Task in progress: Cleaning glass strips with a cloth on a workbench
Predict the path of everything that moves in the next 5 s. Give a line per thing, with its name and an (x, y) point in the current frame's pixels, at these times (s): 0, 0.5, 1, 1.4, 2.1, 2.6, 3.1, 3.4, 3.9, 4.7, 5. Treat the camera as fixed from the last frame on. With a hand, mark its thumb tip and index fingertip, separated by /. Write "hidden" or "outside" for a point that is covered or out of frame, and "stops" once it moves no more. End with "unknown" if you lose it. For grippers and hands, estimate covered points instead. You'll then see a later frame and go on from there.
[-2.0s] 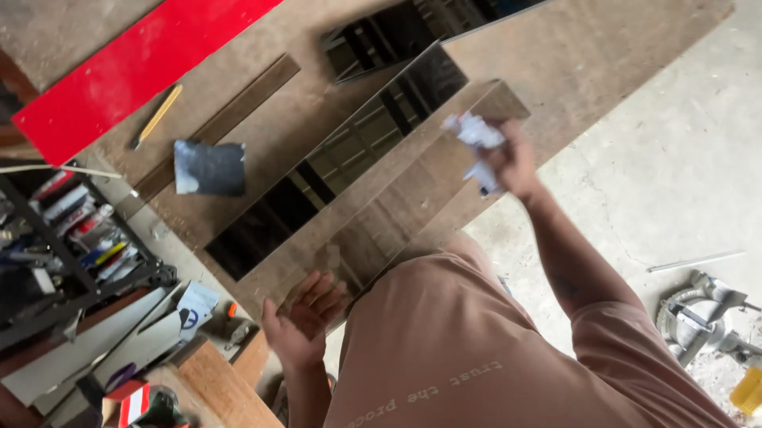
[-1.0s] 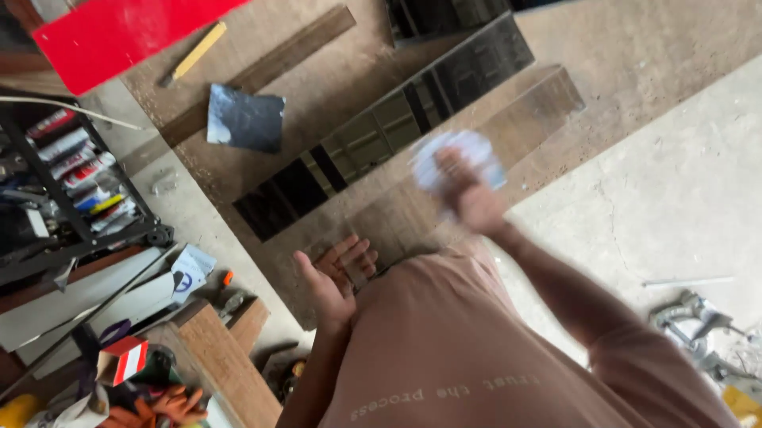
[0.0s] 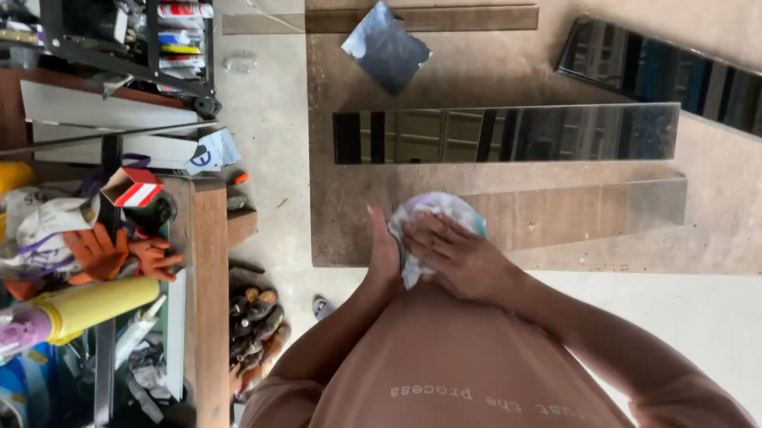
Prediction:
crumpled white cloth: (433, 228) (455, 240) (480, 212) (492, 213) (674, 195) (585, 214) (511, 214) (594, 199) (505, 235) (585, 251) (564, 236)
wide transparent tinted glass strip: (536, 220) (541, 216) (547, 212) (535, 221) (521, 220) (528, 212) (520, 218) (541, 214) (558, 219) (610, 245) (636, 243)
left hand: (373, 193)/(431, 201) (372, 194)/(395, 196) (392, 196)/(416, 210) (401, 212)/(419, 221) (392, 210)/(402, 224) (399, 207)/(411, 225) (384, 204)/(405, 222) (399, 208)/(408, 224) (405, 207)/(406, 219) (419, 318)/(421, 230) (506, 288)/(526, 252)
right hand: (416, 271)/(402, 233) (450, 271)/(444, 237) (532, 235)/(552, 214) (516, 233)/(529, 210) (636, 194)/(661, 180) (580, 232)/(582, 202) (517, 218)/(517, 211) (561, 211)/(581, 186) (485, 272)/(475, 239) (586, 283)/(561, 252) (591, 245)/(581, 237)

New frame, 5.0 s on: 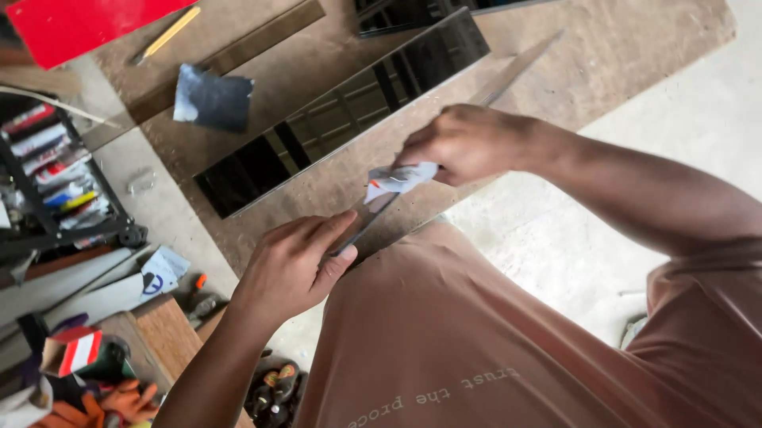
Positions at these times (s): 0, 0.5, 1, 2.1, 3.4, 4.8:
crumpled white cloth: (399, 181) (467, 152) (463, 84) (405, 188) (498, 144) (474, 133)
wide transparent tinted glass strip: (441, 155) (481, 166) (474, 157) (459, 169) (445, 177) (461, 160)
left hand: (354, 255)/(358, 215) (367, 193)/(387, 203) (334, 177)/(354, 189) (298, 195)/(346, 203) (305, 185)/(334, 197) (281, 184)/(338, 187)
right hand: (425, 175)/(409, 174) (456, 184)/(450, 166) (452, 116)/(454, 89) (408, 220)/(414, 174) (486, 155)/(503, 125) (450, 169)/(464, 127)

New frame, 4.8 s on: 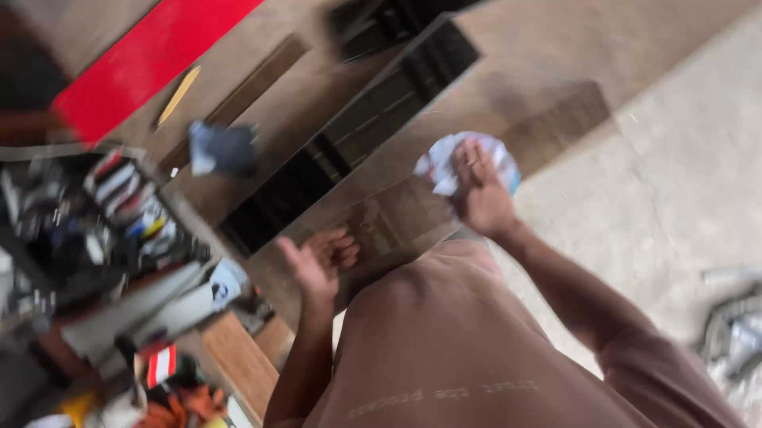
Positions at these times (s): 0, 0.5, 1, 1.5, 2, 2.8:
crumpled white cloth: (467, 164) (314, 262) (358, 271) (411, 222) (448, 174) outside
wide transparent tinted glass strip: (458, 190) (416, 225) (412, 213) (432, 197) (439, 207) (444, 192)
left hand: (280, 242)/(337, 233) (264, 261)/(321, 230) (263, 258)/(321, 232) (277, 247)/(343, 233) (314, 245)/(342, 250) (301, 233)/(328, 231)
right hand: (451, 198)/(459, 154) (328, 302)/(302, 263) (374, 308)/(348, 282) (416, 260)/(403, 219) (446, 185)/(441, 160) (526, 114)/(506, 95)

